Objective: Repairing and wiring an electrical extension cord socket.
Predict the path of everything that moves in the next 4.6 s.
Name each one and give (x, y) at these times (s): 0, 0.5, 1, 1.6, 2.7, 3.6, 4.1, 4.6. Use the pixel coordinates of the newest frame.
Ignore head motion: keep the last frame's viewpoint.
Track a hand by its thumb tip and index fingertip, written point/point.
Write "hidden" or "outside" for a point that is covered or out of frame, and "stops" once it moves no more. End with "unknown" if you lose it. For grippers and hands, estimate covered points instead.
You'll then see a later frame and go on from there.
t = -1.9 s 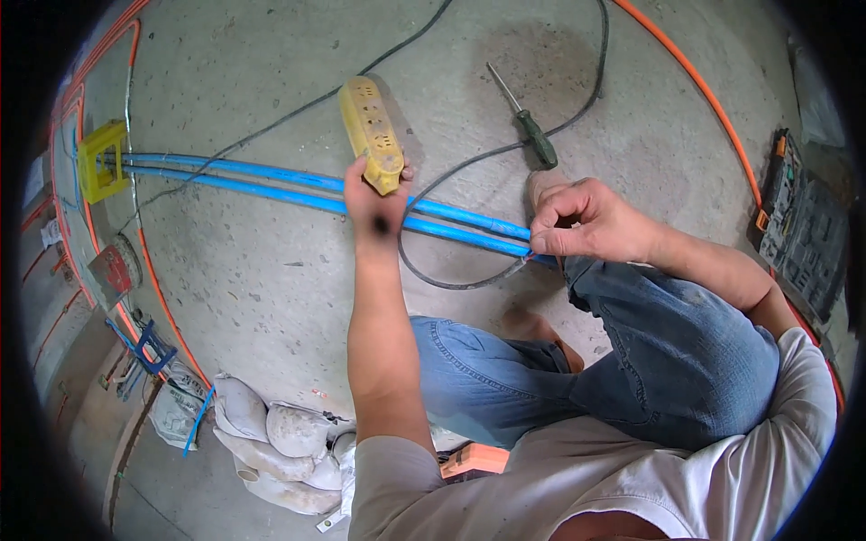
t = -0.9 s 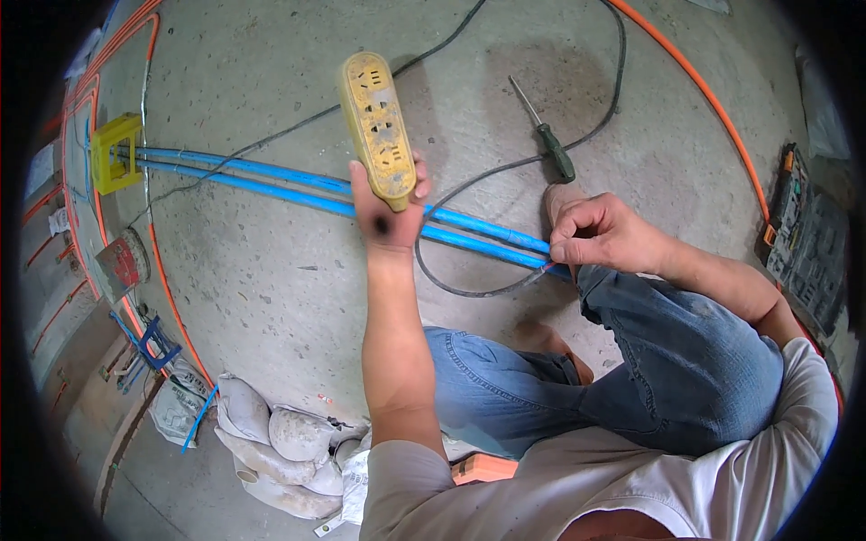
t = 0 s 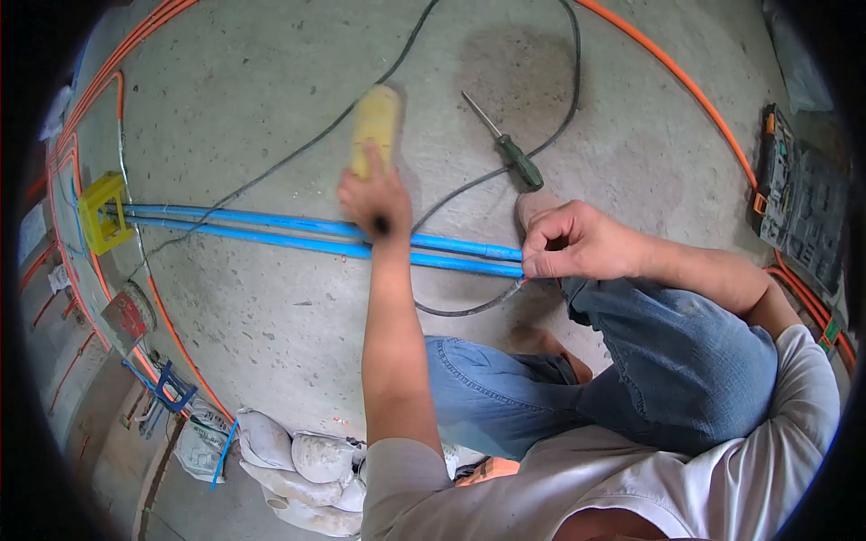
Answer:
yellow power strip: (375, 131) (364, 126) (390, 133) (359, 140) (370, 136) (395, 142) (385, 145) (368, 138)
left hand: (389, 170)/(360, 145) (394, 168)/(375, 141) (404, 171)/(387, 144) (343, 172)/(379, 147) (340, 182)/(391, 144) (410, 171)/(388, 171) (372, 166)/(395, 160) (346, 176)/(392, 151)

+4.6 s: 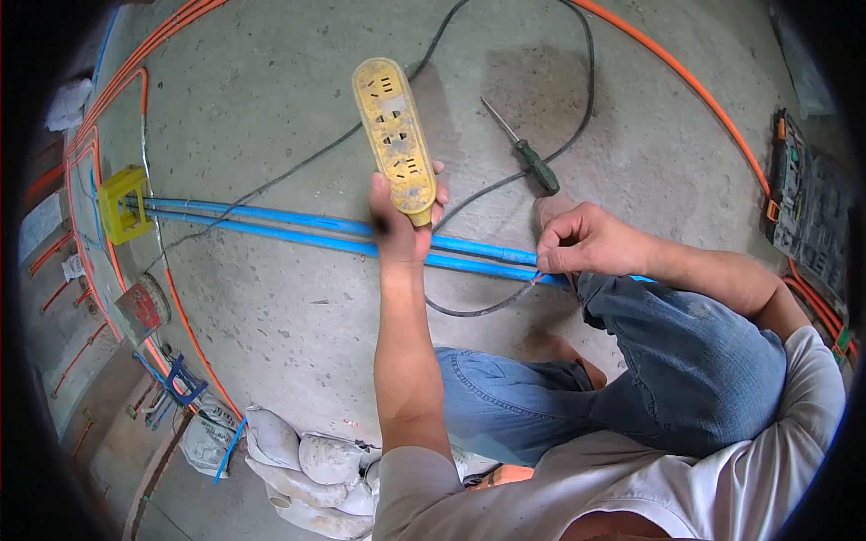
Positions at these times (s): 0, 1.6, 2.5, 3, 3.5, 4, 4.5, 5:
yellow power strip: (394, 138) hidden (400, 128) (403, 127) (406, 126) (408, 128) (404, 125) (413, 126)

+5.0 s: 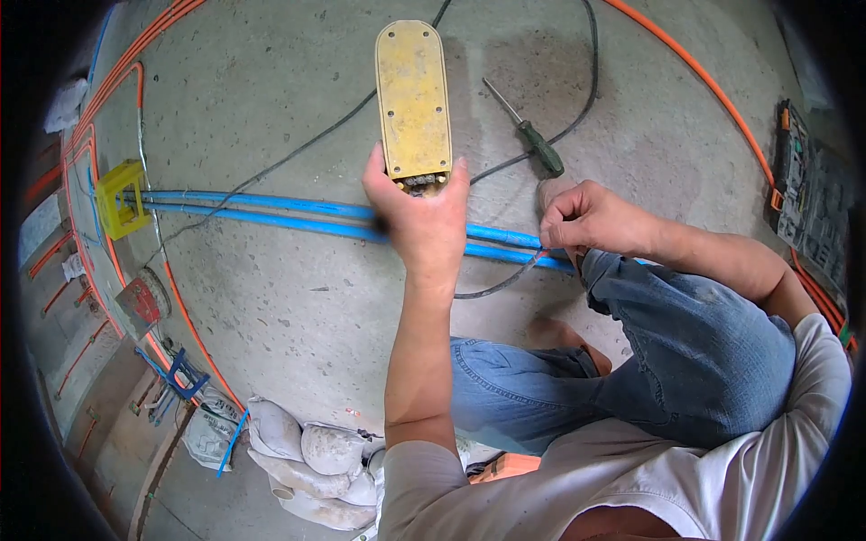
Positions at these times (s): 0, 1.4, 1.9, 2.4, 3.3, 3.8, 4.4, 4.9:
yellow power strip: (413, 104) (406, 109) (403, 104) (408, 123) (420, 134) (414, 124) (401, 135) (397, 144)
left hand: (462, 165)/(384, 145) (455, 166)/(388, 149) (454, 166)/(386, 147) (424, 152)/(394, 149) (412, 157)/(419, 156) (415, 145)/(424, 139) (387, 160)/(394, 153) (525, 217)/(521, 197)
right hand: (544, 242)/(550, 248) (540, 242)/(545, 251) (539, 242)/(544, 251) (537, 242)/(542, 251) (536, 245)/(544, 252) (539, 244)/(545, 252) (541, 238)/(545, 247) (541, 170)/(541, 182)

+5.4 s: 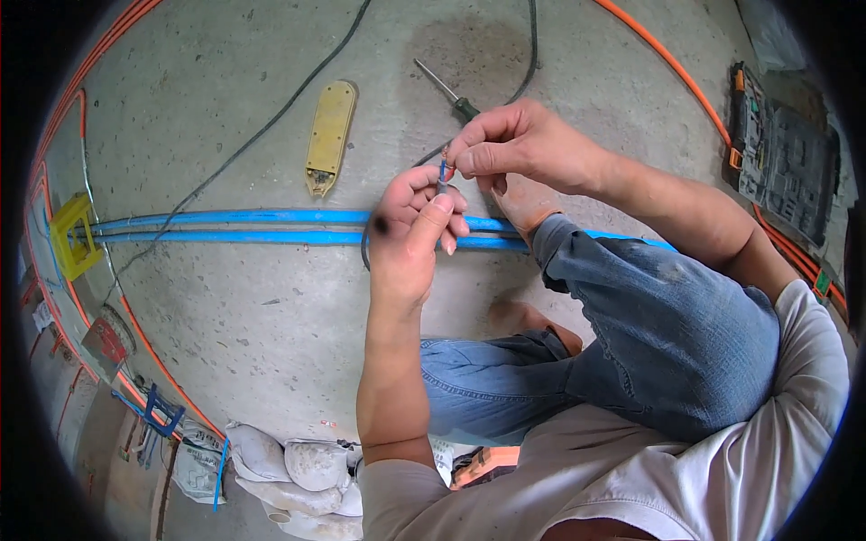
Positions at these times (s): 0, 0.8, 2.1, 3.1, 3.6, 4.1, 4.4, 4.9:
black electrical cord: (433, 153) (435, 156) (446, 142) (406, 170) (418, 162) (420, 160) (425, 158) (437, 152)
left hand: (445, 192)/(444, 172) (434, 196)/(439, 195) (456, 204)/(454, 194) (481, 199)/(479, 196) (465, 196)/(462, 192) (479, 203)/(475, 196) (459, 199)/(457, 196) (454, 197)/(453, 195)
right hand: (461, 165)/(453, 167) (461, 181)/(450, 181) (471, 179)/(476, 192) (502, 174)/(503, 187) (482, 175)/(493, 190) (498, 183)/(504, 191) (479, 171)/(481, 190) (478, 186)/(469, 176)

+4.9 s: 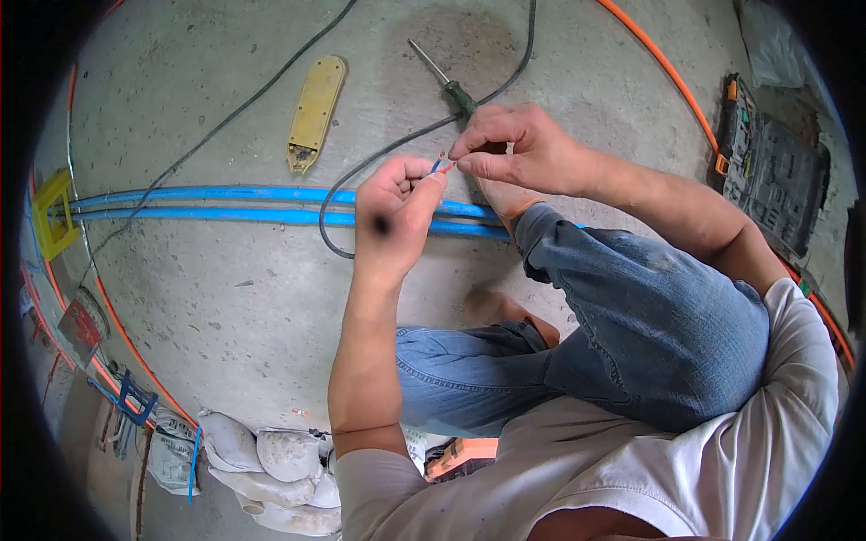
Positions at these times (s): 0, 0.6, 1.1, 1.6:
left hand: (441, 176)/(440, 173) (455, 181)/(453, 180) (455, 182)/(455, 186) (464, 182)/(460, 185)
right hand: (467, 166)/(457, 155) (477, 179)/(468, 165) (476, 170)/(462, 157) (478, 163)/(475, 155)

